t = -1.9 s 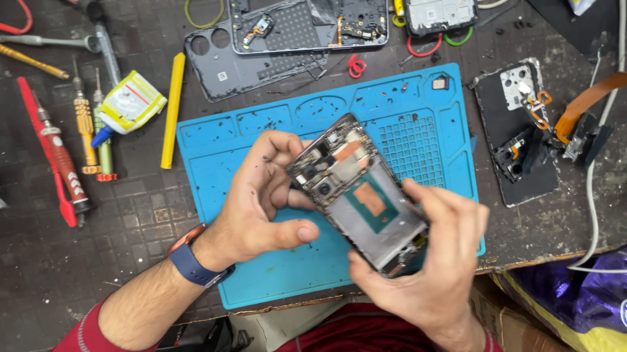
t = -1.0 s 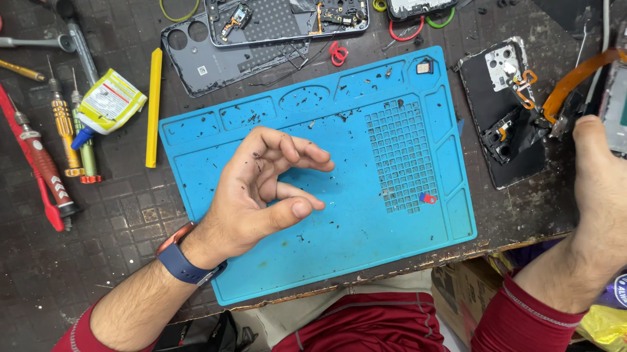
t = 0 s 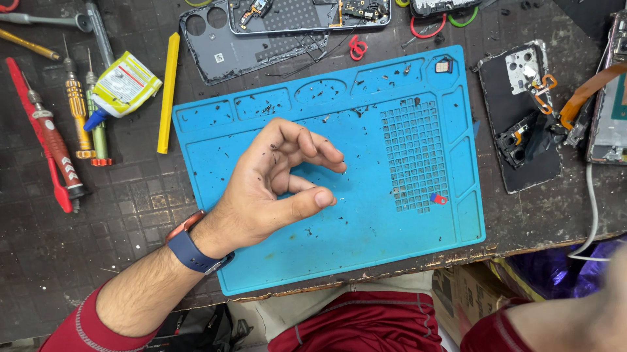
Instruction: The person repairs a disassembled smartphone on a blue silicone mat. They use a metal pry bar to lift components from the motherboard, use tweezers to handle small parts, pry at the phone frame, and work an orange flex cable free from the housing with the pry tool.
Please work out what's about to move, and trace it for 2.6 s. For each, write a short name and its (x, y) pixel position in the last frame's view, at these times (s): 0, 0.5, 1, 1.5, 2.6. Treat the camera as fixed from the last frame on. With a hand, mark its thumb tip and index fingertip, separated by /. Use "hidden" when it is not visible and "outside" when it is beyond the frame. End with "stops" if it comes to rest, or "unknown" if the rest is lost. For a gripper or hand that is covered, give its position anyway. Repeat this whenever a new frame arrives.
metal tweezers: hidden (294, 131) (319, 137) (322, 145) (283, 106)
left hand: (327, 198)/(311, 155) (295, 156)/(310, 138) (303, 148)/(303, 137) (296, 152)/(295, 160) (190, 119)/(230, 137)
right hand: (569, 201)/(601, 174) (328, 166)/(305, 117) (335, 140)/(336, 121) (331, 144)/(340, 128) (402, 88)/(404, 67)

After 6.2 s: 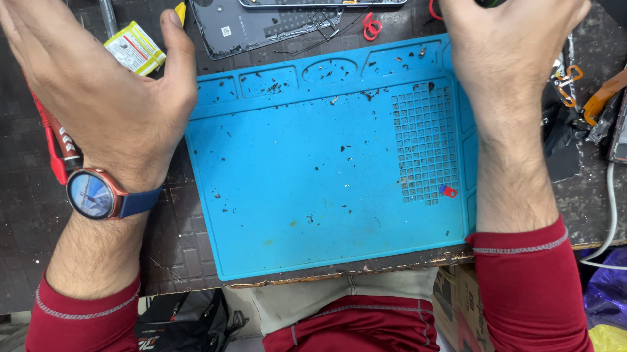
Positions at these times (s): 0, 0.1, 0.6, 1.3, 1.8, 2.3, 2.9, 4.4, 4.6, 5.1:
silver phone display frame with flex cable: hidden hidden hidden (262, 79) (274, 108) (329, 180) (331, 177) (315, 178) (315, 178) (323, 185)
left hand: (151, 48)/outside (151, 48)/outside (159, 60)/(59, 7) (139, 80)/(121, 32) (195, 64)/(183, 40) (307, 128)/(297, 92) (322, 145)/(312, 92) (320, 144)/(343, 110) (322, 146)/(341, 107) (319, 161)/(338, 96)
right hand: (469, 1)/outside outside outside (321, 175)/(345, 136) (377, 199)/(343, 138) (517, 58)/(443, 58) (456, 45)/(409, 72) (618, 14)/(553, 50) (619, 18)/(550, 53) (474, 80)/(444, 73)

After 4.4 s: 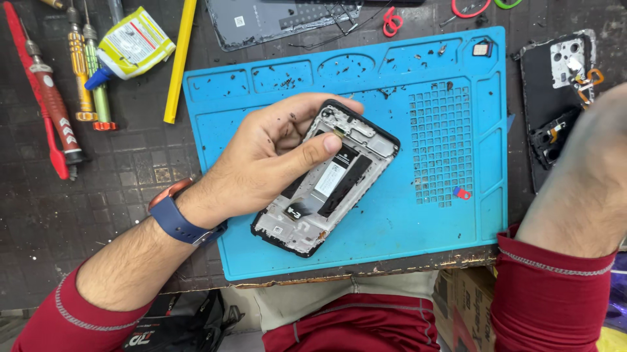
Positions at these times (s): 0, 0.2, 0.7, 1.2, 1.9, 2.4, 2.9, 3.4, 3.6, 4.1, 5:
metal tweezers: hidden hidden hidden hidden hidden hidden hidden (365, 60) (379, 83) (561, 5) (473, 110)
silver phone display frame with flex cable: (326, 178) (325, 177) (333, 185) (329, 188) (328, 188) (328, 188) (328, 188) (328, 188) (328, 188) (328, 188) (341, 177)
left hand: (334, 143)/(357, 109) (336, 145)/(354, 105) (331, 161)/(351, 94) (344, 166)/(366, 127) outside unknown
right hand: outside/(570, 53) outside/(567, 56) (503, 83)/(465, 74) (440, 67)/(422, 83) (427, 57)/(421, 82) (439, 53)/(427, 77) (432, 51)/(420, 74) (397, 111)/(420, 51) (383, 89)/(394, 69) (504, 32)/(494, 19) (412, 136)/(420, 115)

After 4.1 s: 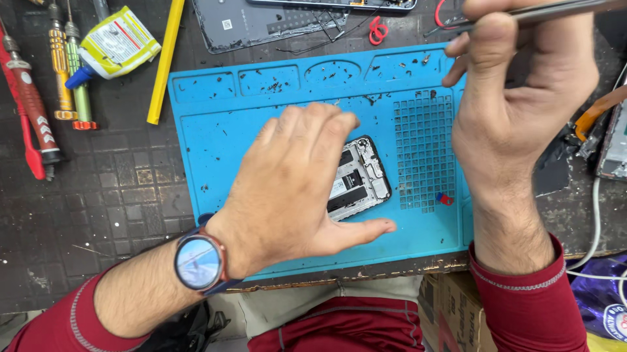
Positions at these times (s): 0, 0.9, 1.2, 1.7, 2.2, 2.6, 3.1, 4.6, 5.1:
metal tweezers: (544, 12) (458, 116) (444, 116) (444, 100) (453, 84) (454, 88) (447, 96) (446, 86) (450, 94)
left hand: (381, 223)/(344, 121) (352, 212)/(352, 140) stops
right hand: (489, 38)/(479, 24) (398, 140)/(406, 120) (389, 142)/(399, 120) (390, 130)/(401, 110) (397, 120)/(409, 104) (397, 125)/(409, 101) (390, 130)/(403, 108) (405, 122)/(423, 91) (405, 132)/(435, 111)

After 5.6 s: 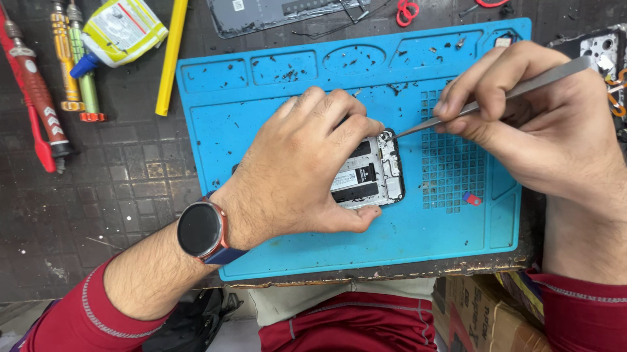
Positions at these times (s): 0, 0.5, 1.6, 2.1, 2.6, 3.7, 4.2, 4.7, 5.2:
metal tweezers: (493, 100) (493, 97) (474, 122) (458, 135) (455, 130) (414, 135) (414, 138) (424, 144) (409, 133)
silver phone display frame with flex cable: (343, 179) (342, 179) (342, 177) (342, 178) (342, 177) (336, 167) stops
left hand: (369, 208)/(372, 133) (369, 209)/(373, 130) (366, 205)/(370, 126) (368, 206)/(372, 126) (365, 206)/(372, 126) (358, 190)/(347, 103) stops
right hand: (456, 116)/(487, 110) (471, 110)/(471, 95) (468, 133)/(473, 111) (469, 131)/(452, 111) (463, 137)/(462, 113) (420, 147)/(412, 122) (411, 152)/(430, 135) (411, 155)/(420, 123) (416, 148)/(429, 134)

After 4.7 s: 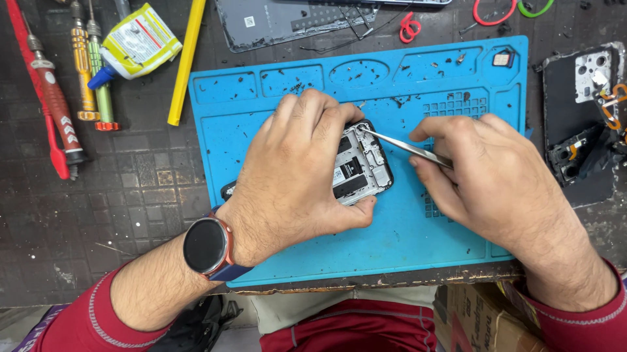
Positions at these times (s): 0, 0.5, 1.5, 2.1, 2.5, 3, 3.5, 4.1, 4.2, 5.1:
metal tweezers: (426, 154) (411, 143) (403, 132) (413, 141) (407, 137) (409, 148) (408, 140) (416, 143) (412, 139) (429, 151)
right hand: (414, 165)/(422, 135) (418, 159)/(430, 145) (417, 144)/(414, 123) (421, 147)/(423, 132) (417, 148)/(419, 133) (416, 155)/(420, 138) (415, 153)/(414, 136) (411, 154)/(429, 135) (416, 151)/(429, 136) (406, 157)/(421, 139)

